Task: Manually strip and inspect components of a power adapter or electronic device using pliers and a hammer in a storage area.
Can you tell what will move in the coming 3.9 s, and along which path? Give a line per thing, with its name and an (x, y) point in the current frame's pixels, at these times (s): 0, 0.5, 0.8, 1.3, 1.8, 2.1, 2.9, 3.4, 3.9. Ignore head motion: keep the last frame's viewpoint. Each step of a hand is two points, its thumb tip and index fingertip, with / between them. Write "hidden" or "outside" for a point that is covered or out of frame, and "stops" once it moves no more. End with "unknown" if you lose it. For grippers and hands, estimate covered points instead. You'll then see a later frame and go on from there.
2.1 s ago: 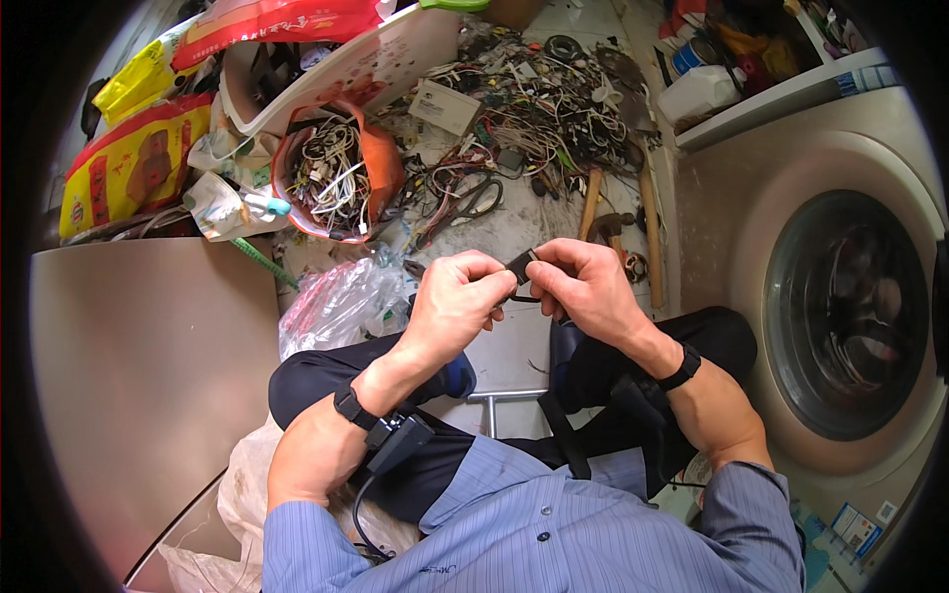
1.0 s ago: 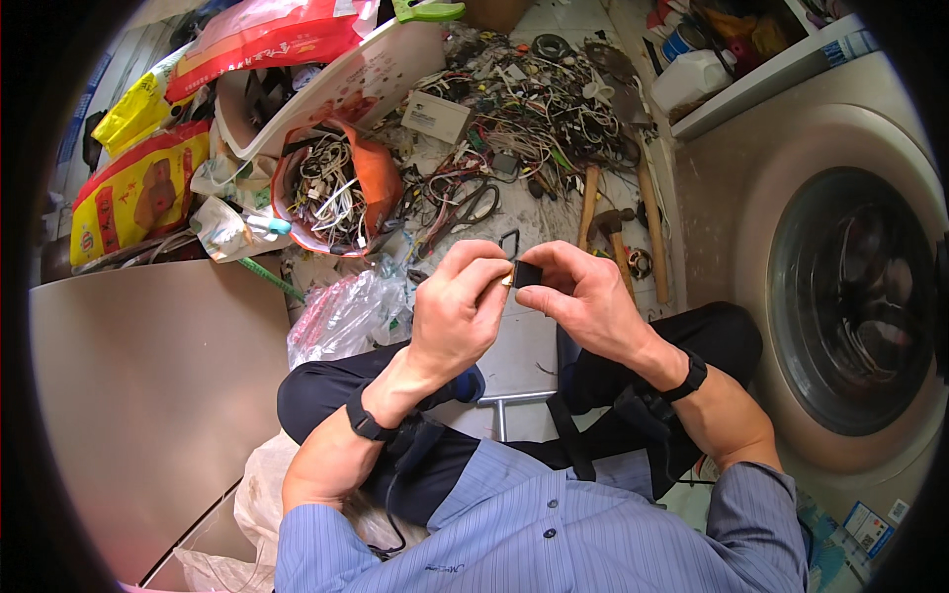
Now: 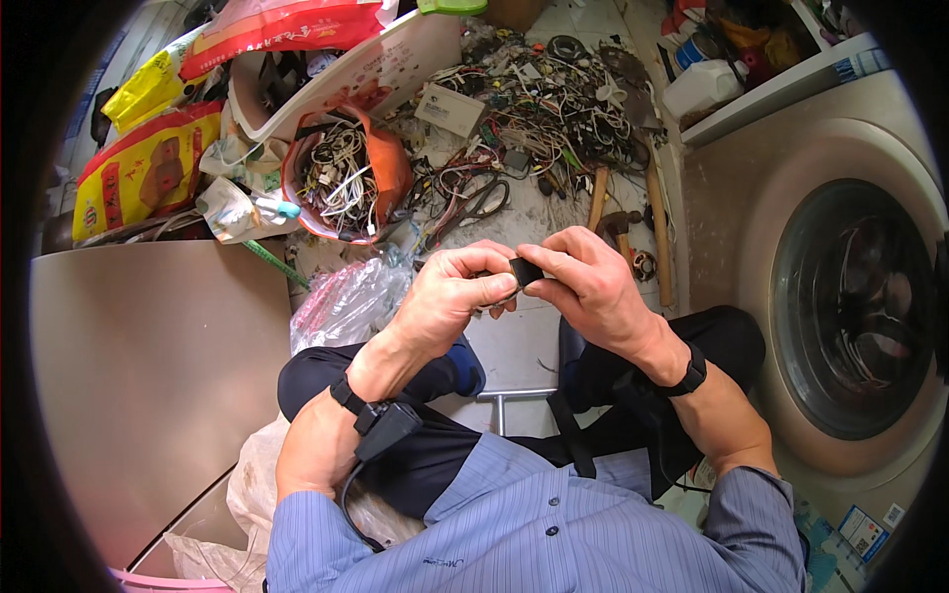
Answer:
pink square device casing: hidden hidden hidden hidden (495, 300) (496, 300) (504, 299) (499, 286) (468, 244)
small dark screen panel: (526, 271) (524, 268) (524, 268) (529, 262) (542, 255) (543, 255) (561, 258) (572, 252) (543, 279)
circuit board assembly with battery and black frame: (506, 295) (509, 295) (511, 295) (514, 295) (517, 271) (520, 271) (528, 263) (515, 237) (468, 196)
left hand: (511, 278)/(516, 279) (513, 273)/(522, 276) (513, 274)/(521, 277) (526, 272)/(529, 275) (511, 270)/(515, 273) (510, 272)/(515, 271) (522, 268)/(528, 272) (507, 245)/(513, 256) (465, 202)/(473, 212)
right hand: (532, 285)/(527, 246) (530, 283)/(525, 246) (534, 272)/(525, 244) (542, 265)/(532, 246) (557, 251)/(537, 230) (556, 251)/(537, 233) (563, 239)/(547, 234) (571, 219)/(564, 220) (549, 257)/(542, 254)

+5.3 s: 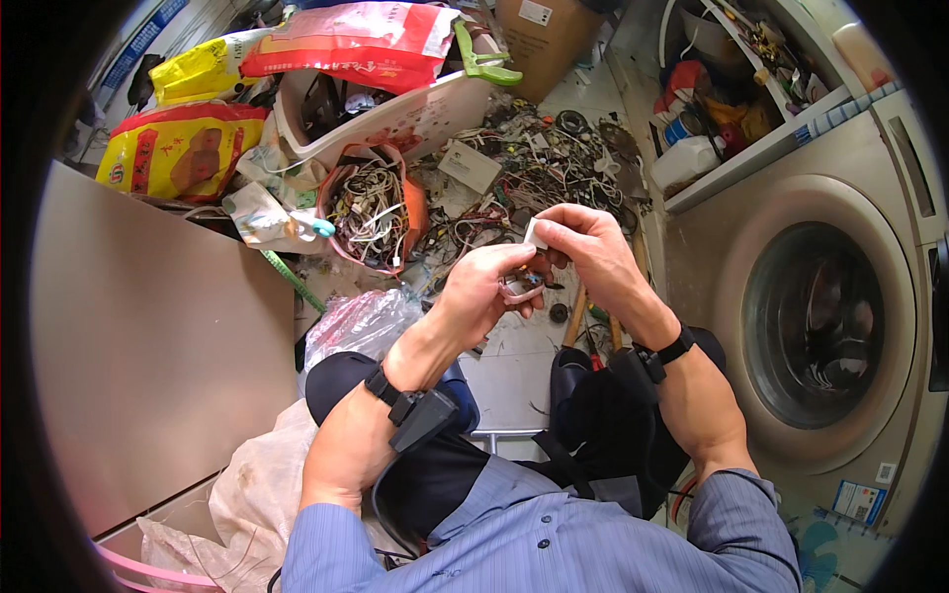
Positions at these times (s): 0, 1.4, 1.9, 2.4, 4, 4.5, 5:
pink square device casing: (520, 289) (549, 292) (538, 296) (535, 295) (512, 279) stops
circuit board assembly with battery and black frame: (534, 237) (562, 270) (555, 279) (554, 293) (535, 294) (552, 297) (557, 284)
left hand: (523, 245)/(543, 257) (552, 287)/(552, 252) (536, 285)/(530, 257) (537, 293)/(543, 261) (507, 234)/(528, 263) (533, 268)/(534, 251) (515, 242)/(540, 246)
right hand: (538, 222)/(528, 228) (577, 254)/(578, 255) (568, 270)/(553, 254) (553, 302)/(547, 285) (539, 290)/(548, 292) (547, 279)/(547, 274) (557, 273)/(558, 271)

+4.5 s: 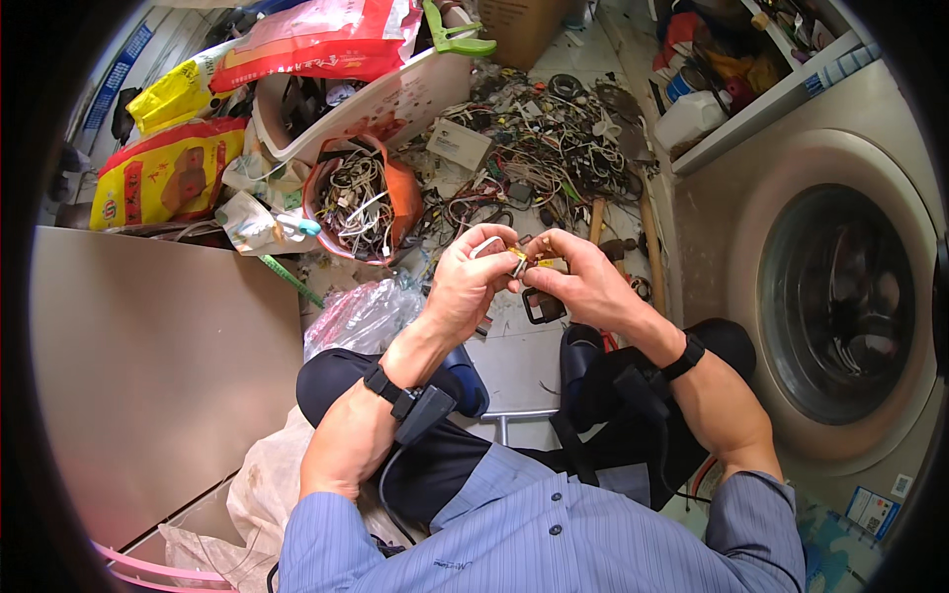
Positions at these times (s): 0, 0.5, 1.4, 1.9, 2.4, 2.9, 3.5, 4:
pink square device casing: (492, 255) (494, 262) (520, 248) (518, 221) (510, 218) (502, 222) (507, 235) (544, 246)
circuit board assembly with battery and black frame: (537, 282) (539, 269) (789, 293) hidden hidden hidden hidden hidden
left hand: (514, 252)/(515, 233) (490, 226)/(519, 227) (526, 198)/(549, 212) (529, 172)/(549, 190) (520, 178)/(530, 190) (515, 180)/(527, 192) (519, 188)/(532, 201) (532, 183)/(576, 215)
right hand: (529, 263)/(530, 257) (538, 257)/(540, 254) (798, 297)/(801, 272) unknown

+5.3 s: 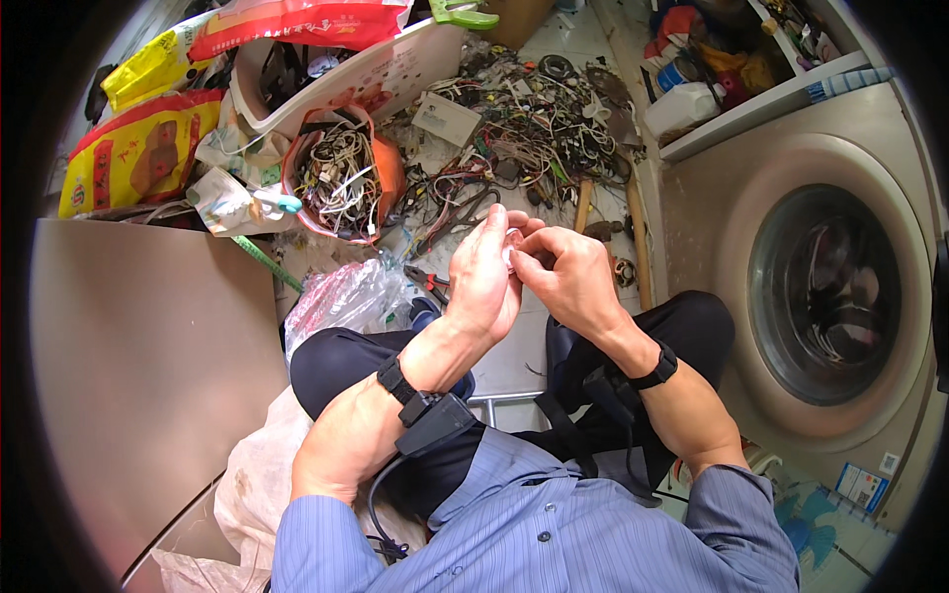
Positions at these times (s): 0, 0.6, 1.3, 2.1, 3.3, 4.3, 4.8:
pink square device casing: (510, 254) (506, 260) (508, 270) (509, 269) hidden (412, 183) (388, 187)
left hand: (488, 205)/(524, 212) (473, 210)/(513, 227) (481, 222)/(512, 243) (487, 225)/(518, 232) (523, 228)/(547, 255) (391, 141)/(437, 142) (360, 150)/(408, 137)
right hand: (520, 251)/(525, 248) (544, 255)/(546, 246) (531, 273)/(524, 258) (524, 277)/(513, 252) (535, 286)/(537, 275) (503, 272)/(503, 266) (447, 317)/(456, 307)

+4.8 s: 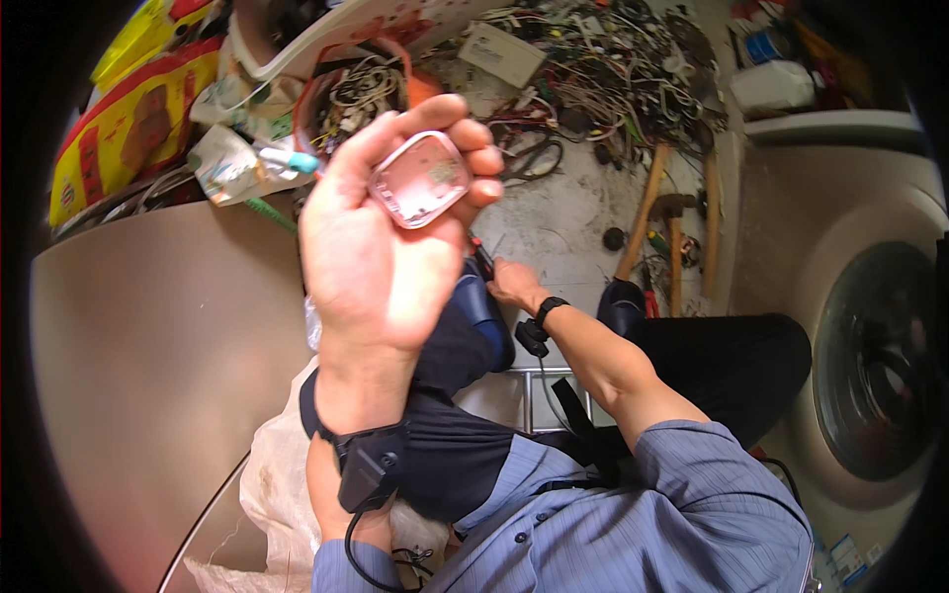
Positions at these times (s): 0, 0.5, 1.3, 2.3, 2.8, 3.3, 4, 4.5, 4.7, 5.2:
pink square device casing: (421, 179) (483, 185) (540, 199) (475, 175) (463, 204) (466, 202) (475, 212) (487, 218) stops
red-handled long-nose pliers: (649, 296) (658, 328) (668, 374) hidden hidden hidden hidden hidden hidden hidden
left hand: (373, 121)/(453, 98) (444, 117)/(527, 108) (501, 124)/(592, 118) (432, 112)/(506, 131) (429, 136)/(474, 169) (405, 139)/(473, 161) (408, 143)/(486, 172) (419, 146)/(500, 183) (420, 141)/(502, 183) (423, 130)/(501, 207)
right hand: (489, 279)/(500, 267) (645, 279)/(658, 280) (617, 259)/(636, 238) (619, 289)/(590, 285) (599, 291)/(584, 257) (646, 271)/(638, 235) (656, 280)/(652, 249) (641, 290)/(648, 285) (631, 287)/(636, 280) (587, 314)/(595, 303)

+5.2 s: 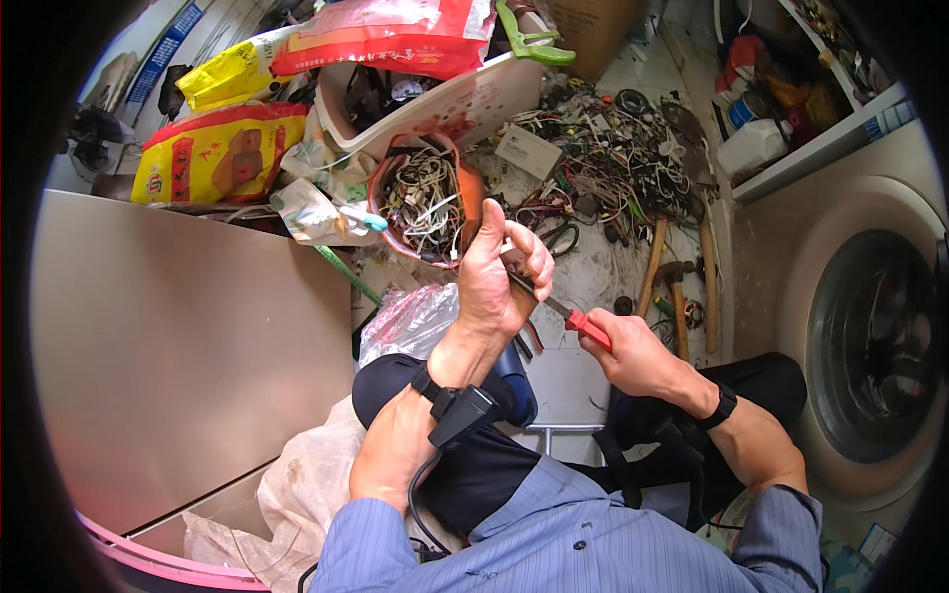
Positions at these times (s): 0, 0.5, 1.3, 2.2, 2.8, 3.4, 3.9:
pink square device casing: (513, 255) (523, 252) (529, 258) (546, 239) (534, 238) (536, 247) (538, 249)
red-handled long-nose pliers: (574, 319) (582, 309) (581, 314) (591, 334) (595, 325) (592, 324) (584, 329)
left hand: (476, 196)/(520, 244) (493, 204)/(533, 216) (505, 221)/(556, 202) (518, 212)/(552, 208) (505, 212)/(542, 197) (512, 234)/(552, 209) (516, 236)/(556, 212)
right hand: (587, 338)/(593, 330) (592, 320)/(592, 310) (603, 319)/(602, 304) (610, 360)/(609, 351) (604, 362)/(597, 368) (599, 357)/(592, 373) (595, 363)/(585, 383)

